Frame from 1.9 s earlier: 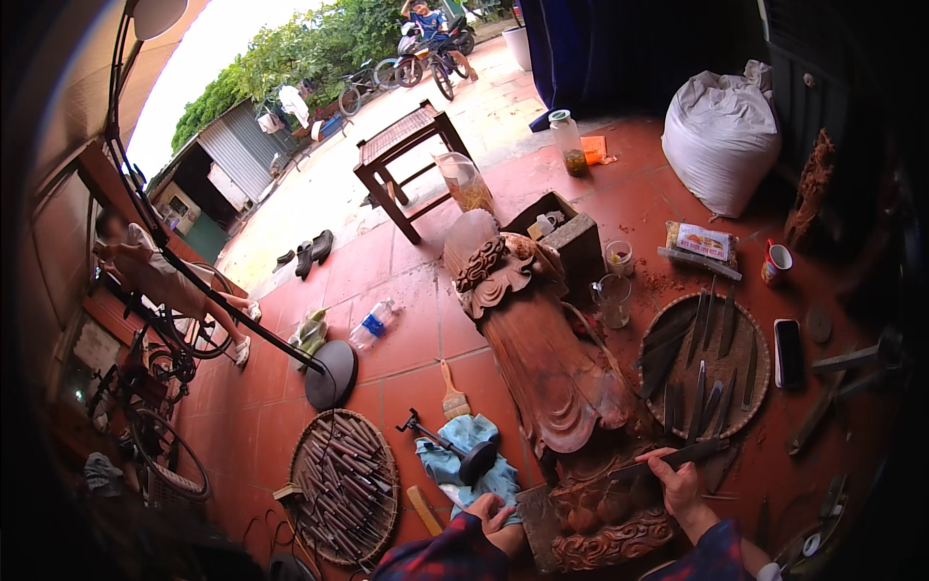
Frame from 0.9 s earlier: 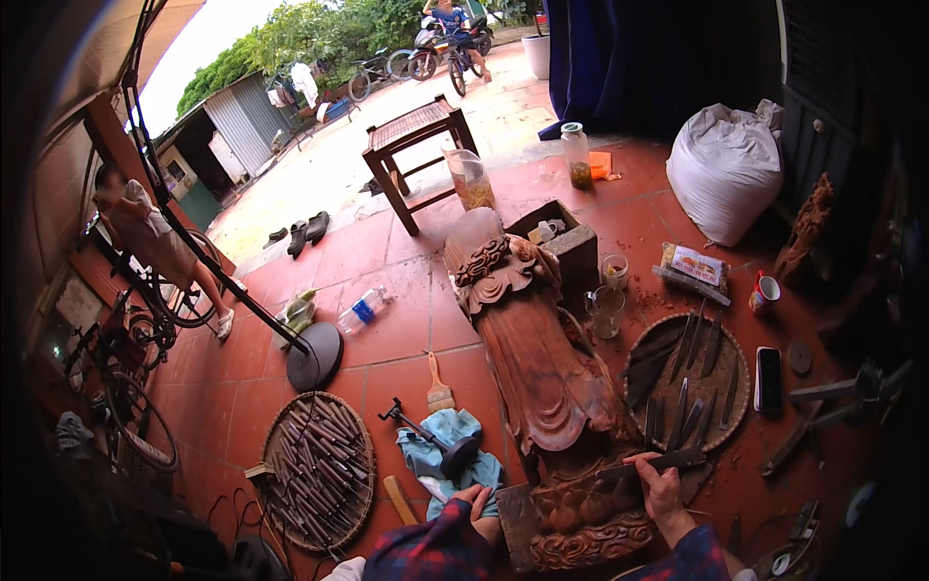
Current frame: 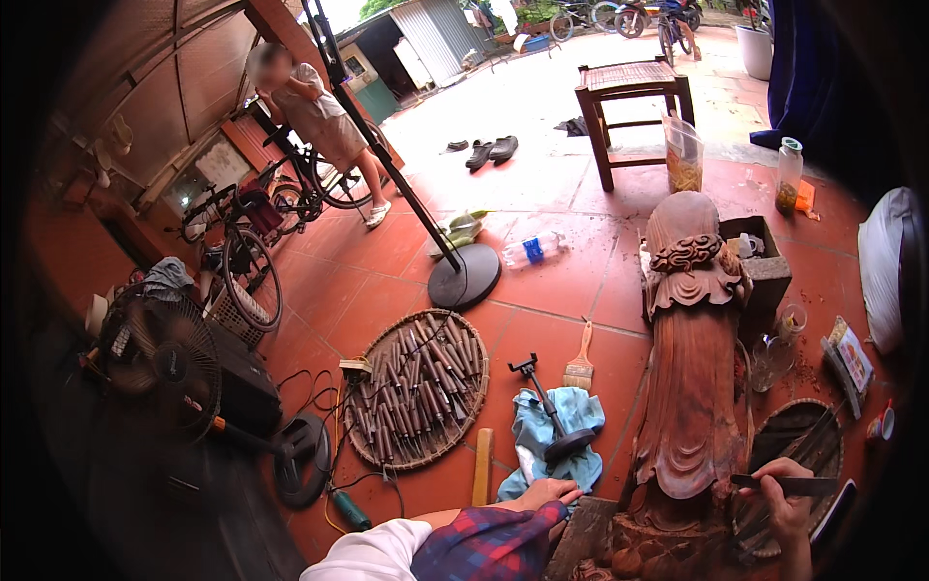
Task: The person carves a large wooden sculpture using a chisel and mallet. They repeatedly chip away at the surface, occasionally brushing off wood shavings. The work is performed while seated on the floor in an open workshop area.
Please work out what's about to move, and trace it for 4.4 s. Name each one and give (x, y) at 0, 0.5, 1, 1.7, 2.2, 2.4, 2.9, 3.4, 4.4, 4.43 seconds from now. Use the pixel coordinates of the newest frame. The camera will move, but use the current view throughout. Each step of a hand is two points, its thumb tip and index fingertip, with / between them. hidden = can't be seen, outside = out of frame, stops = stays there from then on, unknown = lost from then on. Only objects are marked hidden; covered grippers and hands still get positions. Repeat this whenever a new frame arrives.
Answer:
flat dark metal carving blade: (784, 485) (774, 502) (765, 541) (773, 521) (763, 503) (753, 502) (753, 495) (751, 494) stops
right hand: (765, 476)/(759, 477) (748, 510)/(751, 502) (738, 552)/(737, 536) (749, 533)/(753, 520) (740, 513)/(743, 502) (734, 510)/(735, 500) (732, 505)/(732, 496) (730, 504)/(732, 494) stops

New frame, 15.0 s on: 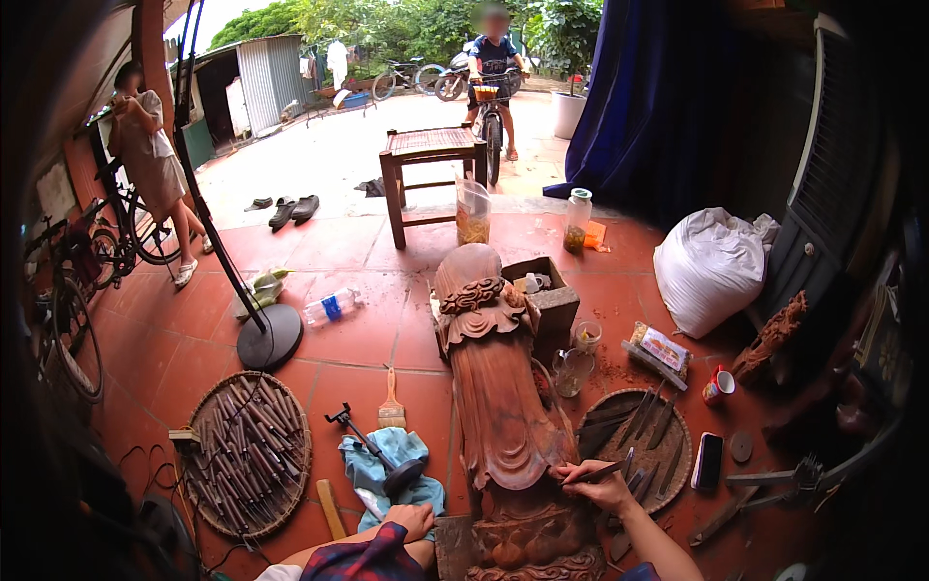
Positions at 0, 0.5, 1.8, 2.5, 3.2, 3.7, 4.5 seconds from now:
flat dark metal carving blade: (589, 476) (587, 474) (588, 477) (578, 489) (585, 479) (583, 475) (565, 487)
right hand: (566, 488)/(565, 482) (567, 485)/(566, 481) (564, 489)/(563, 484) (557, 497)/(556, 489) (558, 492)/(564, 482) (556, 488)/(561, 484) (547, 496)/(552, 490)

